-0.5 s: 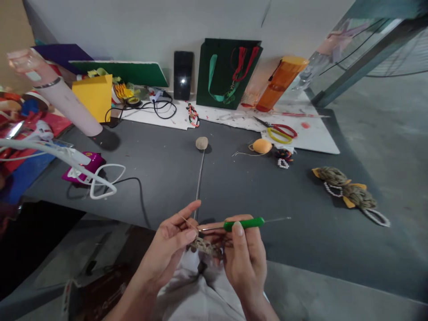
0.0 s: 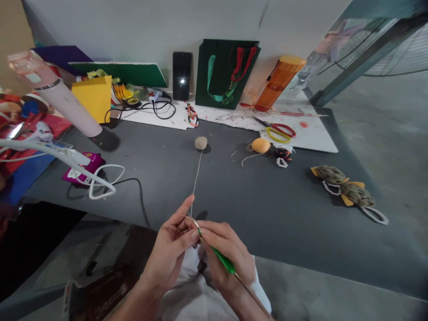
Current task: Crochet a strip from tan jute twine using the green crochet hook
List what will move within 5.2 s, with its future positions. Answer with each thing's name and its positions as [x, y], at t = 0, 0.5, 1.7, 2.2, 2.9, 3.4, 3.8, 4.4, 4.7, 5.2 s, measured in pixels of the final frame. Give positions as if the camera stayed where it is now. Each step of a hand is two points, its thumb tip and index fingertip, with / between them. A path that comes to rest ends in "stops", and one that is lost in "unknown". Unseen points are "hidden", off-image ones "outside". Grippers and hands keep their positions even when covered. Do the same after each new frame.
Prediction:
green crochet hook: [224, 261] [238, 222] [228, 222] [229, 237] [229, 221] [228, 222] [227, 220] [232, 237] [235, 218] [244, 221]
crocheted tan jute strip: [199, 241] [205, 257] [205, 245] [202, 241] [207, 243] [208, 243] [206, 242] [209, 237] [213, 238] [215, 243]
left hand: [202, 230]/[193, 198] [200, 239]/[205, 213] [198, 239]/[199, 202] [199, 227]/[194, 197] [202, 240]/[194, 199] [201, 239]/[193, 199] [201, 232]/[194, 198] [206, 231]/[190, 192] [204, 235]/[194, 197] [199, 238]/[193, 200]
right hand: [206, 239]/[199, 234] [231, 223]/[220, 225] [218, 222]/[212, 223] [213, 232]/[204, 229] [220, 219]/[214, 221] [218, 219]/[213, 221] [217, 219]/[211, 221] [212, 226]/[214, 223] [226, 216]/[222, 218] [234, 219]/[226, 225]

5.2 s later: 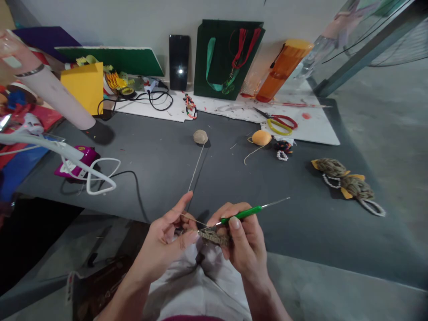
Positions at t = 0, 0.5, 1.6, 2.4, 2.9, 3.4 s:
green crochet hook: [242, 215] [240, 259] [225, 245] [232, 219] [227, 238] [234, 234]
crocheted tan jute strip: [213, 237] [191, 230] [196, 236] [204, 242] [198, 239] [203, 243]
left hand: [197, 233]/[190, 194] [196, 227]/[184, 190] [196, 224]/[186, 189] [197, 231]/[198, 199] [197, 227]/[192, 194] [197, 231]/[195, 195]
right hand: [232, 213]/[224, 219] [215, 244]/[206, 235] [206, 234]/[202, 229] [222, 218]/[213, 220] [211, 232]/[205, 230] [221, 230]/[213, 229]

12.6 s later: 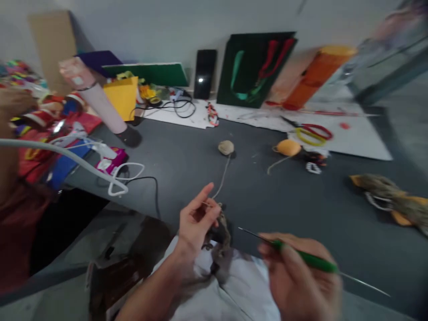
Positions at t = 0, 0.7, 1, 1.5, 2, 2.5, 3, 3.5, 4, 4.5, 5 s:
green crochet hook: hidden [293, 243] [296, 238] [280, 235] [269, 229] [266, 229] [273, 229] [277, 251] [281, 229] [285, 227] [288, 224]
crocheted tan jute strip: [223, 232] [234, 231] [235, 234] [236, 238] [245, 238] [243, 238] [245, 234] [245, 236] [247, 234] [250, 235] [251, 236]
left hand: [225, 207]/[216, 185] [234, 210]/[222, 189] [235, 216]/[226, 193] [241, 225]/[231, 197] [242, 229]/[222, 189] [240, 233]/[207, 184] [236, 229]/[208, 184] [240, 231]/[215, 186] [240, 228]/[215, 186] [238, 228]/[216, 186] [238, 229]/[219, 187]

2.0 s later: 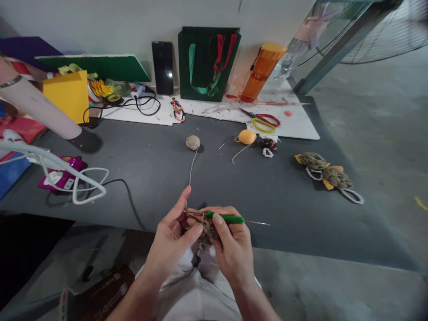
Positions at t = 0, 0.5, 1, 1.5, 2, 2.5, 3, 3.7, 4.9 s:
green crochet hook: [225, 218] [223, 219] [229, 217] [233, 236] [236, 215] [239, 212] [241, 209] [241, 212] [240, 213]
left hand: [203, 223]/[187, 186] [201, 228]/[174, 183] [198, 225]/[174, 183] [202, 225]/[181, 185] stops
right hand: [214, 214]/[210, 217] [214, 217]/[212, 218] [214, 216]/[215, 216] [213, 224]/[216, 224] [223, 212]/[222, 215] [226, 210]/[224, 214] [232, 209]/[227, 214] [230, 211]/[225, 218] [226, 211]/[223, 217]

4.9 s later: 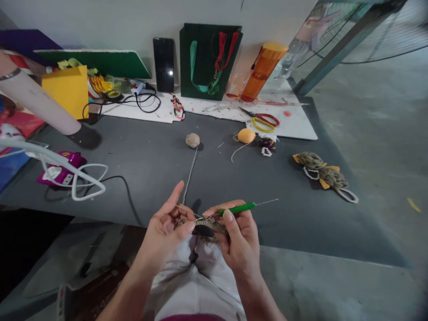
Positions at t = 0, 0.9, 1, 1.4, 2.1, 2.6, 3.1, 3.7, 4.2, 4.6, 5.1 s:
green crochet hook: [238, 210] [235, 206] [234, 205] [235, 203] [236, 203] [235, 203] [234, 205] [237, 214] [239, 257] [224, 257] [215, 246]
crocheted tan jute strip: [209, 226] [207, 222] [207, 221] [206, 223] [206, 223] [206, 223] [206, 224] [204, 227] [192, 228] [186, 223] [188, 237]
left hand: [196, 220]/[182, 181] [194, 219]/[182, 181] [193, 219]/[182, 181] [192, 218]/[184, 183] [191, 218]/[183, 184] [191, 219]/[183, 185] [192, 219]/[180, 182] [189, 218]/[175, 182] [190, 220]/[172, 181] [185, 217]/[159, 183] [190, 216]/[180, 188]
right hand: [225, 207]/[221, 213] [223, 205]/[220, 210] [223, 205]/[221, 210] [225, 203]/[221, 209] [226, 202]/[221, 210] [224, 202]/[220, 210] [221, 204]/[219, 209] [218, 214]/[217, 217] [209, 238]/[201, 235] [207, 236]/[194, 230] [198, 229]/[191, 228]

